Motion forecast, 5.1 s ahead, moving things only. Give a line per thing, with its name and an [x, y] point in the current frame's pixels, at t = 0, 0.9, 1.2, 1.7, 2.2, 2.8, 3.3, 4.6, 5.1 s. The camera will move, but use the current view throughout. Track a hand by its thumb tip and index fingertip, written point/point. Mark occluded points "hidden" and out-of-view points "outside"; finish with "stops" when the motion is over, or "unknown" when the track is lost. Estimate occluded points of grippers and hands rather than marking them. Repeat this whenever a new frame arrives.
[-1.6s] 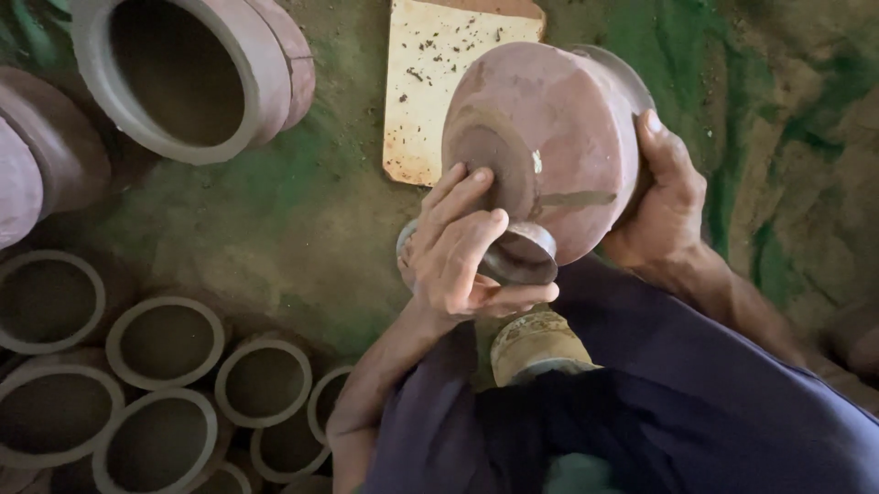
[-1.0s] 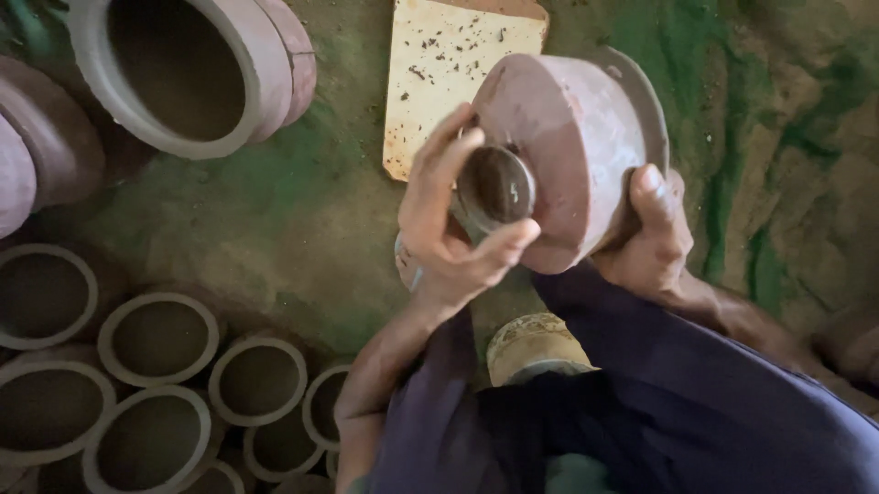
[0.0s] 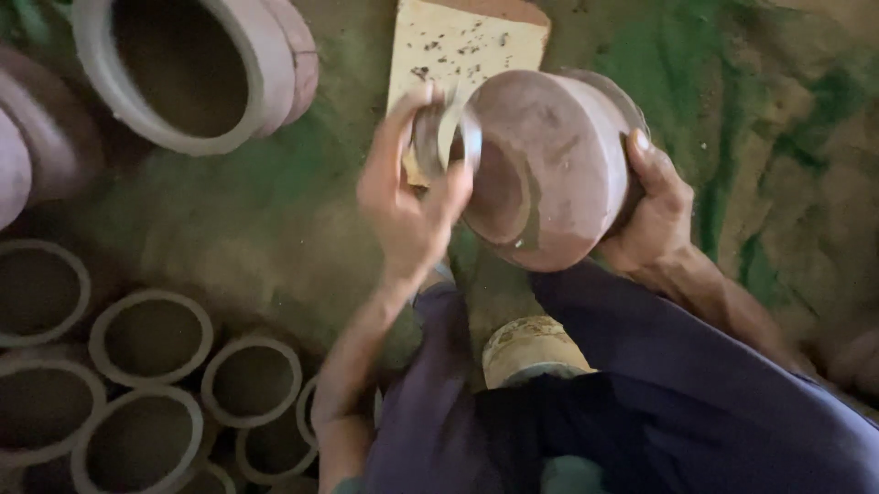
pinkish clay pot: [552, 167] [572, 161] [563, 170] [563, 169] [557, 158] [561, 147] [591, 149] [549, 158] [568, 136]
metal scraping ring: [448, 137] [503, 194] [459, 116] [440, 115] [424, 101] [524, 242] [511, 209] [440, 98] [446, 163]
left hand: [464, 170]/[429, 101] [536, 231]/[479, 141] [464, 141]/[443, 94] [396, 117]/[447, 89] [425, 109]/[419, 75] [556, 283]/[509, 208] [554, 252]/[494, 155] [401, 109]/[451, 85] [462, 169]/[425, 122]
right hand: [642, 133]/[584, 112] [650, 181]/[603, 131] [643, 191]/[600, 132] [646, 211]/[607, 177] [658, 120]/[601, 103] [663, 137]/[605, 113] [644, 212]/[610, 201] [641, 169]/[587, 128] [691, 106]/[624, 85]

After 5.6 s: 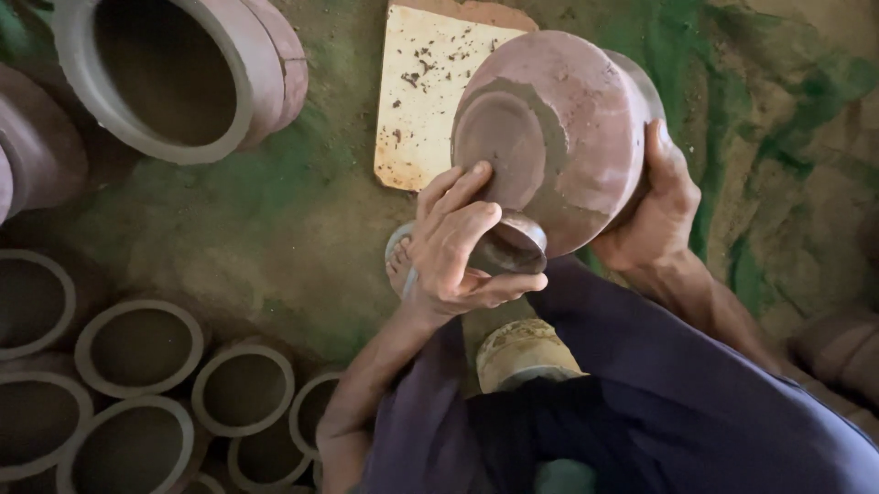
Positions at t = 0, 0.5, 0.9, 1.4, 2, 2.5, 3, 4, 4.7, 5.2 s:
pinkish clay pot: [555, 141] [570, 146] [580, 149] [565, 166] [557, 184] [550, 168] [564, 157] [557, 171] [549, 194] [571, 168]
metal scraping ring: [511, 246] [510, 233] [492, 216] [472, 164] [455, 107] [418, 85] [501, 202] [486, 246] [455, 188] [419, 202]
left hand: [550, 282]/[490, 207] [554, 282]/[489, 186] [531, 268]/[471, 162] [489, 204]/[457, 125] [408, 105]/[465, 87] [448, 88]/[404, 47] [535, 247]/[482, 149] [515, 276]/[471, 197] [482, 234]/[451, 139] [400, 233]/[425, 172]
right hand: [665, 126]/[602, 98] [656, 184]/[601, 131] [641, 220]/[613, 163] [609, 227]/[584, 160] [645, 205]/[581, 151] [656, 133]/[598, 112] [657, 155]/[604, 123] [664, 158]/[600, 120] [648, 184]/[583, 145] [675, 176]/[612, 138]

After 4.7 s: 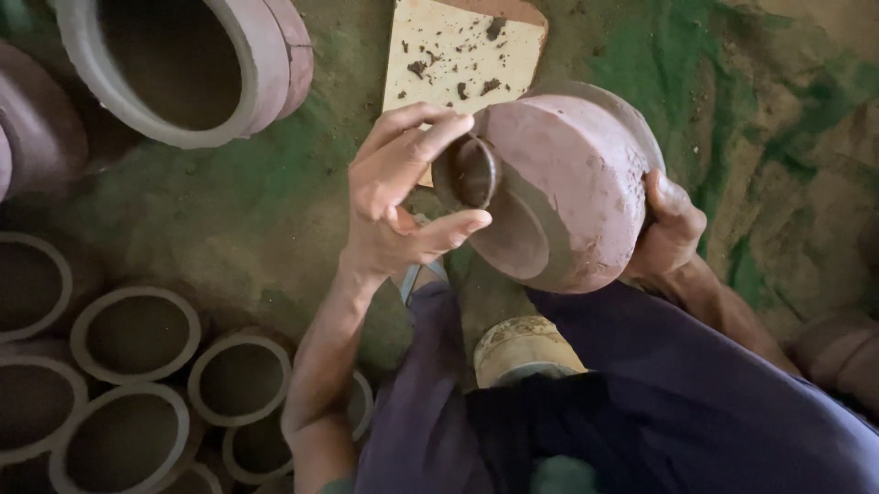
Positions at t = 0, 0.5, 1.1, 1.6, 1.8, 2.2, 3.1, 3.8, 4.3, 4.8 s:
pinkish clay pot: [560, 185] [584, 159] [551, 182] [577, 161] [570, 174] [564, 144] [576, 170] [581, 166] [620, 132] [547, 183]
metal scraping ring: [467, 173] [427, 189] [467, 98] [447, 137] [451, 118] [512, 253] [483, 102] [480, 137] [363, 179] [335, 187]
left hand: [493, 222]/[465, 123] [408, 219]/[434, 158] [467, 130]/[449, 53] [402, 138]/[453, 115] [398, 121]/[455, 90] [537, 291]/[489, 216] [504, 140]/[473, 69] [504, 186]/[466, 103] [390, 185]/[359, 154] [411, 165]/[453, 155]
right hand: [664, 177]/[597, 135] [692, 169]/[627, 129] [634, 167]/[583, 139] [681, 185]/[627, 119] [675, 168]/[603, 118] [683, 116]/[614, 88] [677, 168]/[610, 98] [686, 172]/[618, 130] [694, 146]/[653, 116] [632, 140]/[582, 131]

